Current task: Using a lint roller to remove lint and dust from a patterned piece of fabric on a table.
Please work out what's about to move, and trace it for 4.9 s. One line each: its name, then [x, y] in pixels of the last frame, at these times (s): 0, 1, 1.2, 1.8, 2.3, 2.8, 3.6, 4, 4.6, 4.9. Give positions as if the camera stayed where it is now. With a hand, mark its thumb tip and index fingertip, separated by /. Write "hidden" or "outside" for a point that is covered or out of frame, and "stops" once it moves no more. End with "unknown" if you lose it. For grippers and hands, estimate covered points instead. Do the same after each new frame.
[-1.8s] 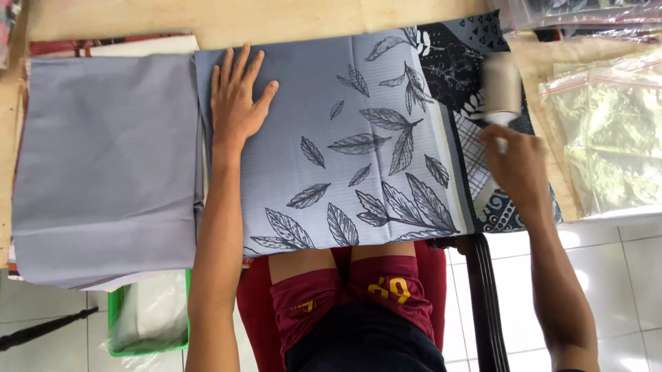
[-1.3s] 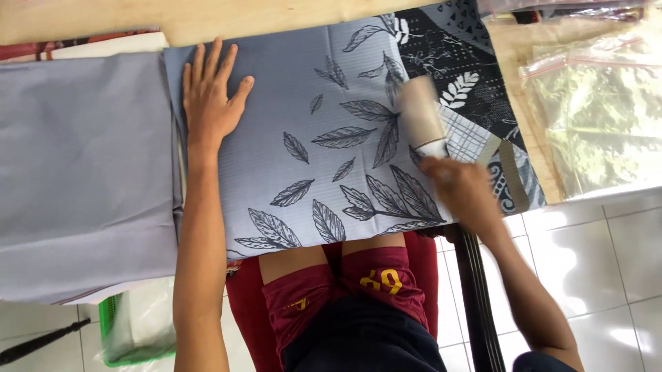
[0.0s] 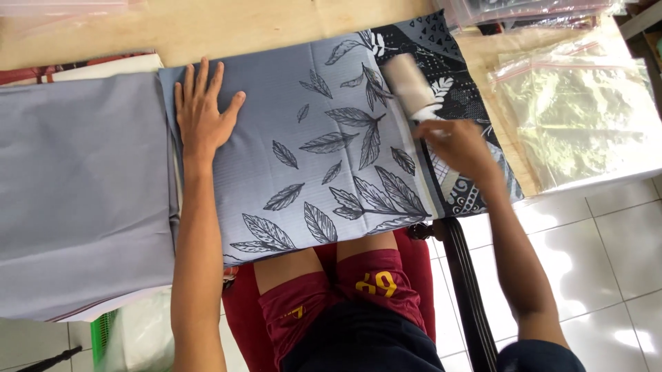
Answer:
lint roller with white handle: [414, 93] [298, 152] [373, 125] [319, 131] [218, 104] outside outside outside outside outside
grey and black leaf-patterned fabric: [352, 167] [352, 167] [352, 167] [352, 167] [352, 167] [352, 167] [344, 175] [341, 147] [348, 167] [348, 164]
left hand: [241, 93]/[221, 62] [255, 172]/[234, 144] [256, 172]/[232, 144] [285, 228]/[273, 192] [289, 259]/[273, 217] [229, 171]/[212, 141] [201, 37]/[192, 57] outside/[155, 7] [204, 36]/[188, 57] [214, 67]/[190, 48]
right hand: [427, 134]/[415, 133] [316, 200]/[309, 204] [380, 169]/[372, 171] [353, 170]/[350, 161] [260, 106]/[251, 95] [378, 9]/[380, 2] [411, 12]/[412, 4] outside [405, 9]/outside [404, 16]/[412, 13]

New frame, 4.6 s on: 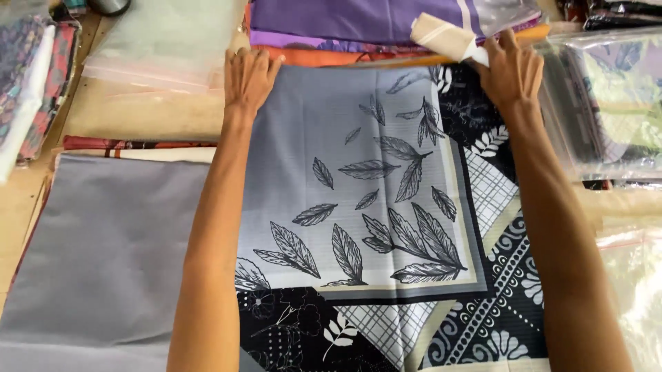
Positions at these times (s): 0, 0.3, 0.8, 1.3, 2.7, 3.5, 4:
lint roller with white handle: [451, 41] [477, 44] [469, 219] [519, 318] [587, 332] [620, 337] [598, 315]
grey and black leaf-patterned fabric: [386, 200] [388, 197] [389, 189] [395, 207] [408, 228] [399, 203] [393, 202]
left hand: [282, 56]/[263, 71] [284, 83]/[269, 63] outside/[264, 314] outside/[271, 366] outside [571, 335]/[576, 335] [554, 318]/[560, 320]
right hand: [474, 60]/[488, 40] [475, 66]/[483, 64] [495, 259]/[500, 249] [537, 364]/[548, 334] outside outside [572, 358]/[577, 365]

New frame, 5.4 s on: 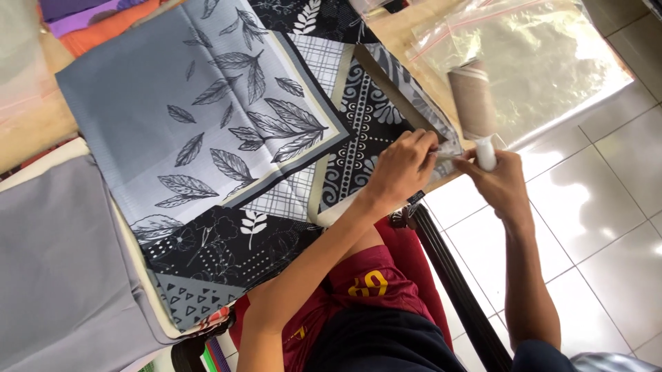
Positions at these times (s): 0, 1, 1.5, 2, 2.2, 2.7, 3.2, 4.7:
lint roller with white handle: [475, 109] [471, 97] [468, 95] [461, 102] [460, 102] [372, 175] [446, 127] [378, 134]
left hand: [431, 157]/[432, 155] [186, 292]/[162, 288] [172, 310]/[168, 302] [170, 312]/[169, 304] [171, 314]/[172, 303] [331, 238]/[306, 192] [330, 236]/[311, 192] [299, 227]/[283, 182]
right hand: [453, 163]/[462, 165] [463, 143]/[468, 141] [461, 142]/[470, 145] [465, 150]/[470, 152] [463, 150]/[471, 155] [399, 223]/[405, 202] [456, 172]/[468, 162] [403, 179]/[410, 165]

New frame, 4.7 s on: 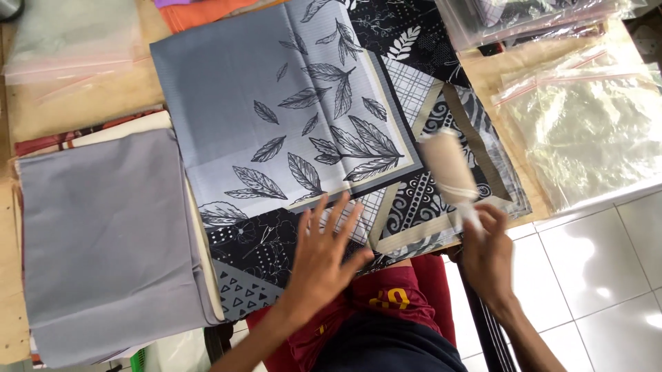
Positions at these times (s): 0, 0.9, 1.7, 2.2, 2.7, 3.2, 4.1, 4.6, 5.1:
lint roller with white handle: [452, 175] [411, 113] [405, 127] [370, 160] [476, 111] [478, 145] [426, 214] [439, 213] [437, 142]
left hand: [370, 252]/[360, 203] [352, 138]/[327, 100] [340, 134]/[327, 103] [330, 144]/[325, 120] [349, 186]/[331, 151] [375, 236]/[349, 191] [379, 241]/[352, 192] [379, 243]/[350, 194] [296, 210]/[266, 175]
right hand: [468, 223]/[477, 212] [421, 158]/[425, 145] [420, 167]/[422, 160] [393, 205]/[394, 188] [478, 152]/[486, 138] [481, 189]/[490, 178] [435, 260]/[440, 246] [451, 259]/[457, 245] [454, 187]/[457, 171]

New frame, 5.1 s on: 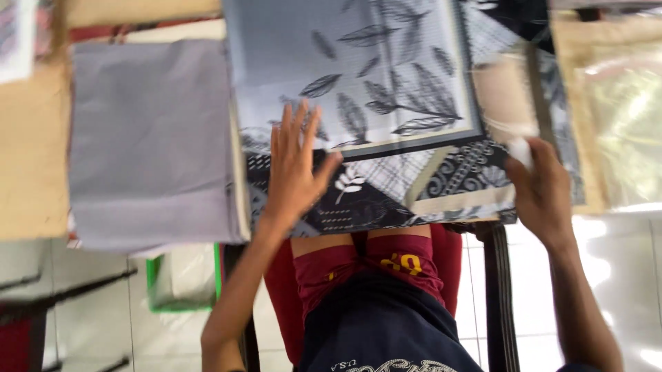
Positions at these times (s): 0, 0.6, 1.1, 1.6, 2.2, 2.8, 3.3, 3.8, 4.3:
lint roller with white handle: [507, 109] [359, 212] [307, 112] [296, 201] [294, 222] [299, 263] [310, 211] [462, 180] [429, 184]
left hand: [341, 152]/[318, 108] [295, 97]/[287, 68] [274, 85]/[284, 63] [263, 92]/[282, 67] [254, 95]/[278, 63] [263, 94]/[282, 70] [274, 185]/[275, 160] [291, 183]/[283, 156] [322, 184]/[311, 152]
right hand: [511, 161]/[520, 145] [408, 214]/[386, 207] [344, 121]/[342, 111] [343, 177]/[335, 193] [338, 199]/[319, 209] [347, 274]/[338, 257] [322, 252]/[317, 265] [451, 221]/[442, 221] [434, 232]/[434, 213]

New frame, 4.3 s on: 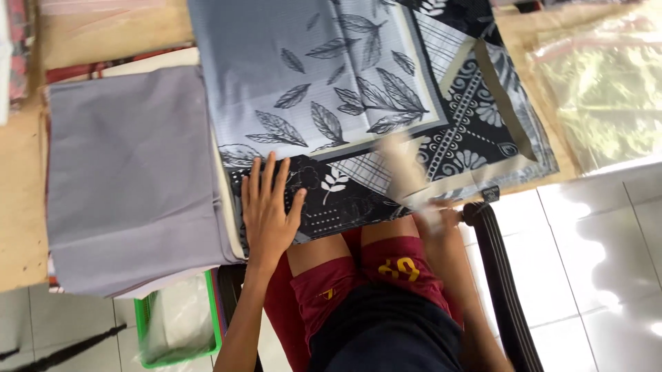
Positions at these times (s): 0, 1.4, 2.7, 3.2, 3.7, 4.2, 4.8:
lint roller with white handle: [407, 176] [516, 157] [408, 188] [428, 175] [473, 163] [529, 152] [505, 135]
right hand: [420, 222]/[416, 202] [512, 208]/[515, 203] [439, 225]/[432, 214] [442, 223]/[439, 209] [481, 216]/[476, 202] [523, 196]/[531, 193] [504, 183]/[508, 173]

